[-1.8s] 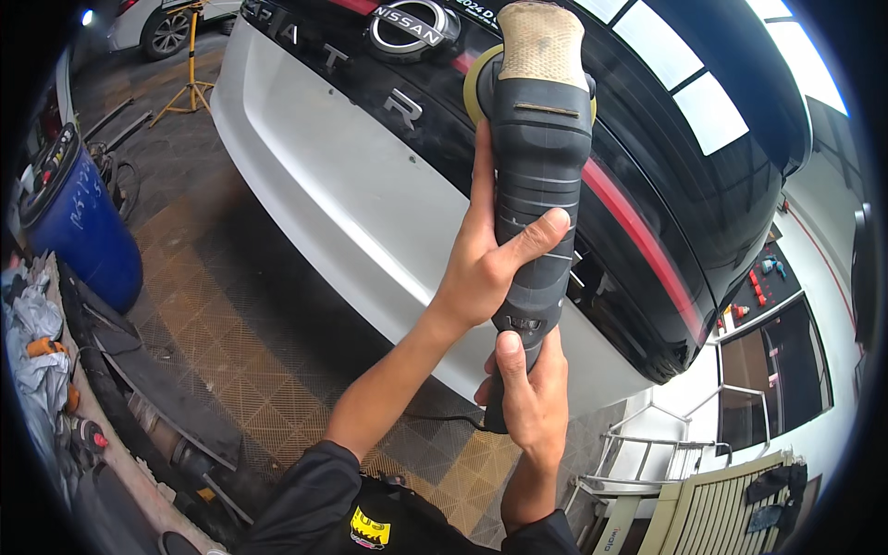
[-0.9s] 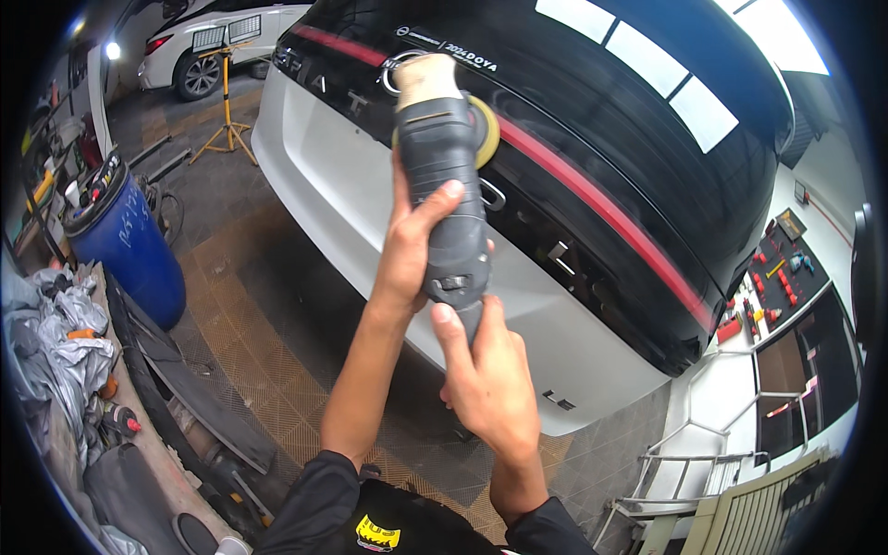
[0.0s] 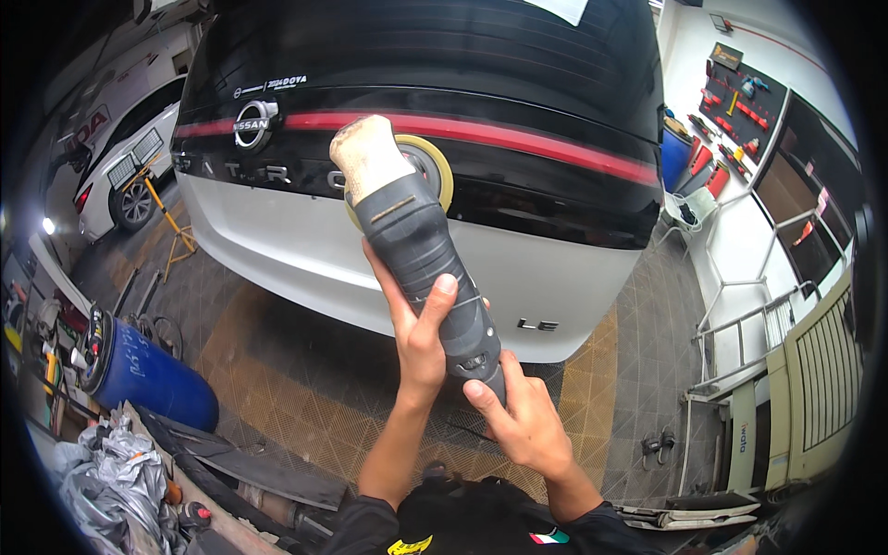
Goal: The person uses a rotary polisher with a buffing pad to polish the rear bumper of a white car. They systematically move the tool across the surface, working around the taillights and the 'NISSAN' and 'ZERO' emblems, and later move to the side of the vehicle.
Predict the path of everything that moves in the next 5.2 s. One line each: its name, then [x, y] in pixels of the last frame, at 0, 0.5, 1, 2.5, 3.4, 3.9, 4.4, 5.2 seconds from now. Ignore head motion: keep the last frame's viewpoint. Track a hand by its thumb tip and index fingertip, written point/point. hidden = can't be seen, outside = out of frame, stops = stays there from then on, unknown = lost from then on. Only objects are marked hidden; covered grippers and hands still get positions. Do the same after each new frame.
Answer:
black rotary polisher with yellow pad: [416, 243] [488, 254] [331, 225] [373, 202] [562, 260] [606, 261] [649, 260] [513, 262]
left hand: [449, 278]/[383, 233] [524, 306]/[443, 250] [344, 234]/[323, 213] [382, 218]/[346, 192] [598, 311]/[524, 248] [636, 311]/[569, 248] [678, 309]/[619, 240] [553, 325]/[539, 288]
right hand: [470, 382]/[489, 361] [515, 395]/[522, 383] [426, 374]/[426, 311] [441, 358]/[413, 304] [556, 411]/[602, 365] [587, 402]/[629, 360] [620, 389]/[653, 354] [494, 419]/[557, 377]

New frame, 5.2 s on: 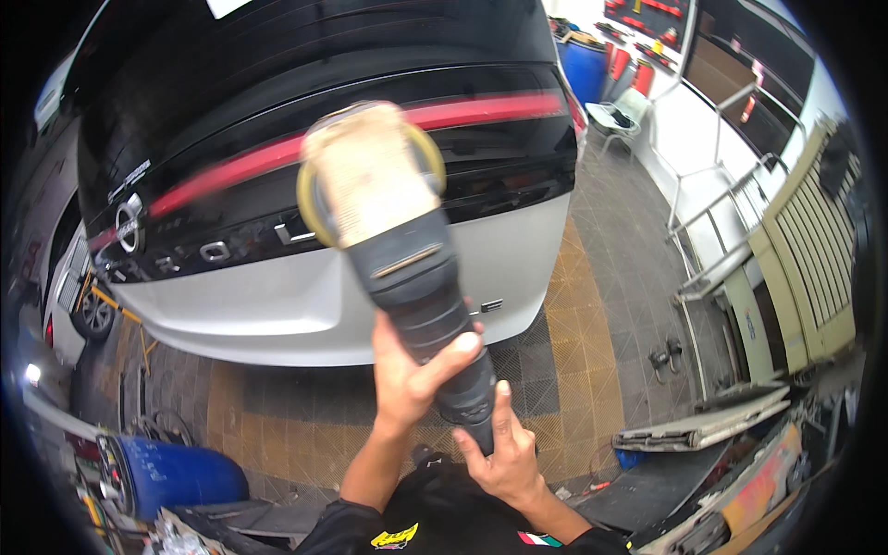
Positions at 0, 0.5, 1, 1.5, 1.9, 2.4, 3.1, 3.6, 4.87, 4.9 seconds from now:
black rotary polisher with yellow pad: [409, 271] [325, 298] [589, 266] [501, 321] [394, 345] [542, 315] [622, 274] [645, 258] stops
left hand: [469, 338]/[448, 291] [400, 363]/[392, 320] [621, 332]/[572, 289] [553, 381]/[506, 342] [456, 378]/[439, 351] [591, 368]/[571, 335] [665, 341]/[605, 294] [694, 325]/[634, 279] [694, 326]/[657, 279] [697, 325]/[656, 276]
right hand: [456, 434]/[505, 378] [407, 421]/[421, 319] [599, 352]/[588, 324] [544, 406]/[552, 348] [455, 412]/[461, 342] [586, 392]/[589, 340] [668, 346]/[648, 310] [698, 325]/[678, 294] [704, 324]/[693, 271] [707, 321]/[696, 271]

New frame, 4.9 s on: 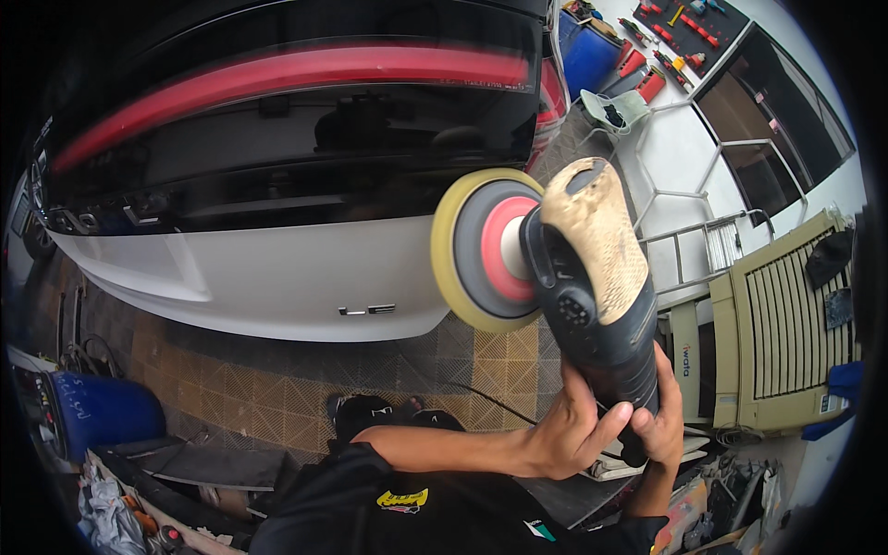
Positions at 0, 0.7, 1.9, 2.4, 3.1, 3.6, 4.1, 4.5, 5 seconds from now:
black rotary polisher with yellow pad: [594, 302] [585, 307] [313, 359] [499, 339] [522, 342] [426, 374] [274, 389] [282, 410] [319, 387]
left hand: [624, 410]/[595, 333] [638, 447]/[589, 363] [427, 454]/[451, 399] [573, 451]/[587, 402] [575, 449]/[578, 403] [506, 489]/[503, 417] [403, 435]/[393, 438] [427, 432]/[428, 470] [444, 451]/[461, 417]
right hand: [637, 415]/[647, 334] [663, 435]/[661, 336] [429, 477]/[431, 357] [581, 441]/[598, 342] [589, 449]/[610, 351] [503, 505]/[547, 386] [383, 494]/[371, 374] [399, 504]/[379, 390] [442, 497]/[445, 385]

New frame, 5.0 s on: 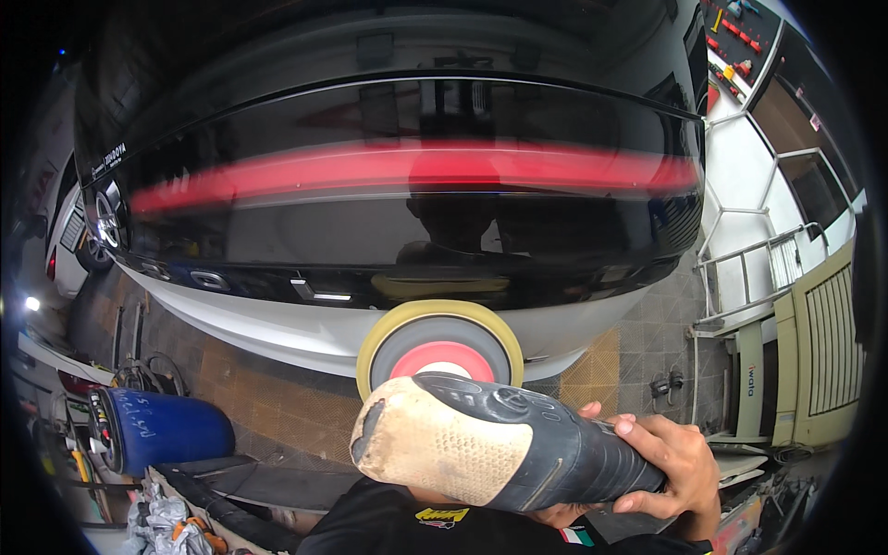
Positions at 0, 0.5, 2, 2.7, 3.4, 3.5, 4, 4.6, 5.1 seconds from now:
black rotary polisher with yellow pad: [499, 437] [481, 424] [480, 411] [523, 398] [483, 397] [528, 384] [551, 378] [570, 373] [615, 357]
left hand: [605, 477]/[629, 449] [625, 443]/[643, 418] [567, 477]/[605, 453] [585, 482]/[608, 423] [521, 476]/[527, 420] [554, 469]/[555, 411] [569, 460]/[558, 402] [597, 449]/[593, 399] [642, 431]/[625, 381]
right hand: [606, 513]/[620, 426] [598, 484]/[603, 400] [573, 491]/[589, 412] [583, 487]/[613, 415] [506, 490]/[548, 417] [529, 483]/[575, 411] [551, 479]/[585, 406] [579, 466]/[613, 397] [629, 448]/[646, 378]

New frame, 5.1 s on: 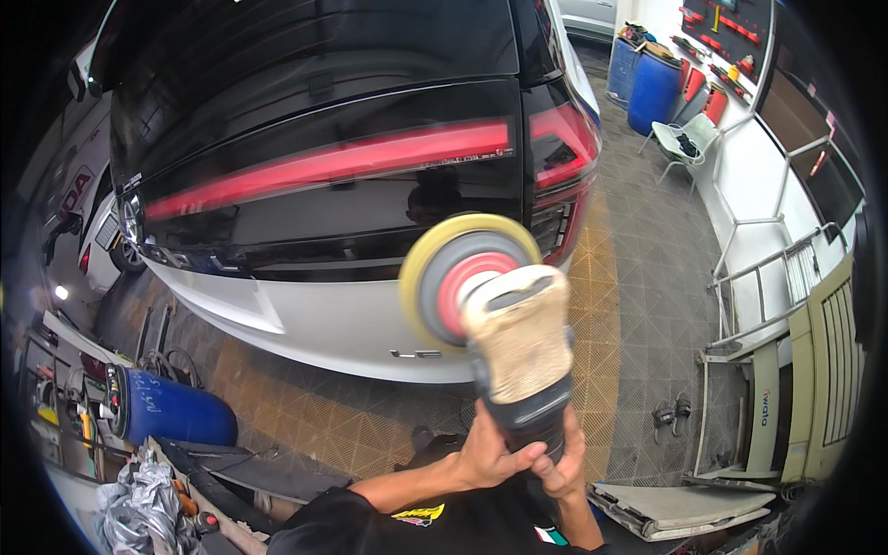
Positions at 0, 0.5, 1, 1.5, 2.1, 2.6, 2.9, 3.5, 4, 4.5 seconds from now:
black rotary polisher with yellow pad: [516, 361] [405, 386] [547, 364] [444, 386] [458, 385] [435, 387] [423, 392] [503, 367] [382, 380] [565, 348]
left hand: [547, 449]/[534, 389] [477, 456]/[469, 390] [586, 451]/[587, 403] [520, 466]/[497, 395] [522, 460]/[506, 396] [494, 442]/[483, 394] [489, 437]/[472, 389] [540, 437]/[532, 394] [454, 424]/[438, 374] [580, 427]/[545, 367]
right hand: [526, 465]/[561, 389] [488, 461]/[487, 390] [583, 462]/[602, 390] [530, 474]/[531, 388] [518, 474]/[534, 396] [486, 451]/[499, 386] [478, 446]/[491, 389] [523, 442]/[548, 386] [451, 439]/[455, 377] [559, 439]/[581, 380]

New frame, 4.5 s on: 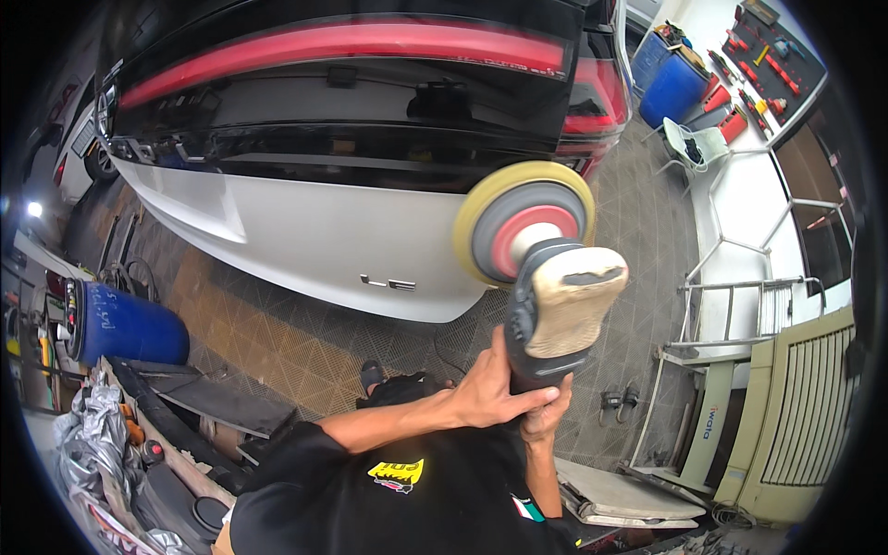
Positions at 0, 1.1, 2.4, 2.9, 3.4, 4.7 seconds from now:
black rotary polisher with yellow pad: [548, 308] [295, 288] [303, 289] [488, 321] [322, 290] [590, 301]
left hand: [551, 396]/[524, 324] [333, 363]/[352, 301] [344, 357]/[355, 298] [490, 417]/[500, 354] [379, 357]/[385, 300] [612, 394]/[615, 353]
right hand: [527, 404]/[556, 346] [333, 370]/[356, 310] [338, 363]/[374, 295] [472, 421]/[526, 358] [375, 367]/[402, 294] [612, 387]/[614, 330]

